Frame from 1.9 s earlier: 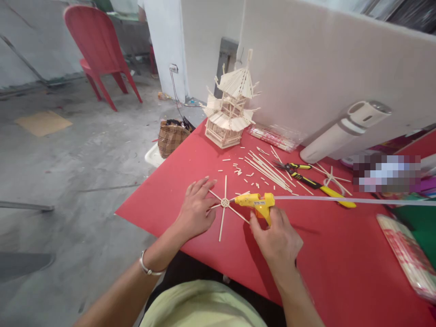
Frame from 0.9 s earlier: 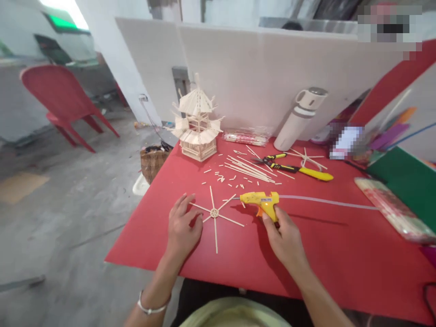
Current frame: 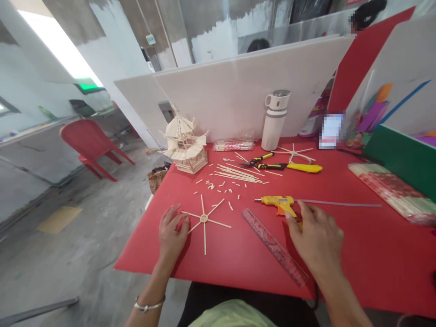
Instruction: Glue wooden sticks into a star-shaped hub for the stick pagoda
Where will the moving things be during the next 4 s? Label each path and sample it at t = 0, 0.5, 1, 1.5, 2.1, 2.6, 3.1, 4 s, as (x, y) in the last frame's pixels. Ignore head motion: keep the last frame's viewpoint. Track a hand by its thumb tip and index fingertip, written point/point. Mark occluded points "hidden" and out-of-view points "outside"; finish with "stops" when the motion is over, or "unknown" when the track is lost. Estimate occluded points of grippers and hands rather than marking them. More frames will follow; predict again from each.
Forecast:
left hand: (185, 218)/(187, 217) (192, 229)/(194, 226) (187, 229)/(190, 226) (184, 223)/(188, 221) (216, 210)/(218, 213) (210, 206)/(206, 210) (208, 208)/(208, 212) (204, 209)/(208, 208)
right hand: (289, 213)/(297, 203) (255, 243)/(252, 239) (233, 220)/(231, 215) (227, 210)/(222, 208) (223, 207)/(220, 206) (212, 219)/(215, 209) (229, 215)/(230, 219) (220, 208)/(221, 213)

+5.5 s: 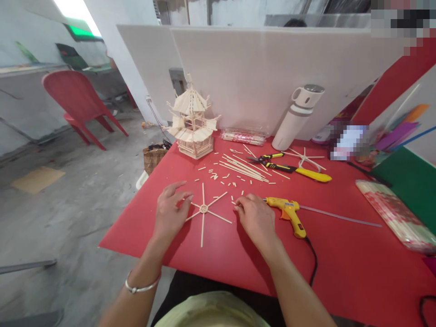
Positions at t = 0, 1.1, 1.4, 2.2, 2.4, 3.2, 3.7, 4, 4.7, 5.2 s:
short wooden stick piece: hidden (262, 209) (218, 236) (205, 230) (203, 231) (205, 221) (211, 219) stops
left hand: (189, 195)/(192, 197) (242, 230)/(238, 235) (219, 231)/(216, 251) (204, 225)/(205, 241) (205, 227)/(206, 237) (197, 221)/(200, 227) (186, 209)/(190, 207) (189, 210)/(192, 209) (191, 211)/(194, 211) (194, 213)/(197, 214)
right hand: (238, 207)/(238, 207) (260, 214)/(256, 212) (223, 236)/(217, 238) (209, 234)/(207, 230) (207, 234)/(205, 230) (210, 225)/(208, 223) (214, 221)/(213, 221) stops

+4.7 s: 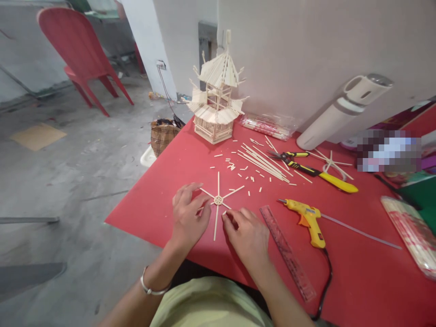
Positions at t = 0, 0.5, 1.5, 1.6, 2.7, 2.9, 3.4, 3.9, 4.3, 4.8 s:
left hand: (206, 200)/(209, 200) (209, 203)/(212, 204) (210, 203)/(212, 205) (210, 203)/(212, 206) (212, 209)/(218, 213) (213, 210)/(219, 213) (207, 203)/(210, 205) stops
right hand: (228, 215)/(228, 215) (227, 214)/(228, 213) (227, 214)/(226, 213) (227, 212)/(226, 211) (220, 222)/(214, 222) (220, 220)/(215, 219) (228, 214)/(224, 216) (228, 211)/(226, 218) (229, 212)/(227, 218) (227, 209)/(226, 213)

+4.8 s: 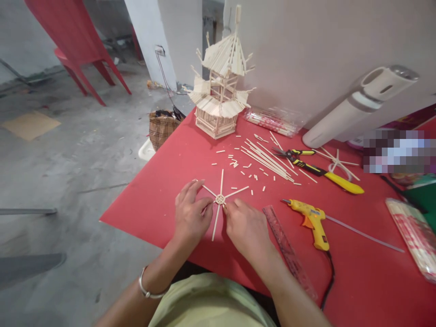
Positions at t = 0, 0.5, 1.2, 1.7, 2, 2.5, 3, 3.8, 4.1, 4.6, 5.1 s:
left hand: (208, 201)/(212, 203) (208, 200)/(212, 203) (208, 201)/(213, 203) (208, 202)/(212, 203) (210, 202)/(213, 204) (216, 206)/(214, 206) (216, 206)/(214, 206) (217, 208)/(219, 203) stops

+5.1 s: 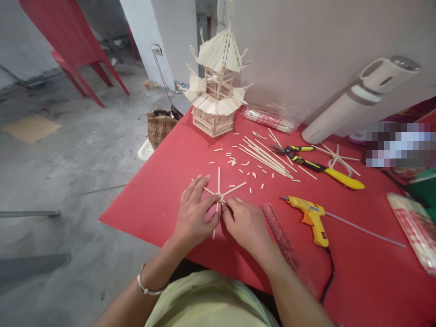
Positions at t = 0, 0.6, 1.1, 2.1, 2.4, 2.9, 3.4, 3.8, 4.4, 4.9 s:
left hand: (217, 207)/(219, 200) (214, 208)/(219, 200) (214, 208)/(214, 200) (212, 200)/(210, 204) (210, 199)/(212, 201) (212, 202)/(216, 201) stops

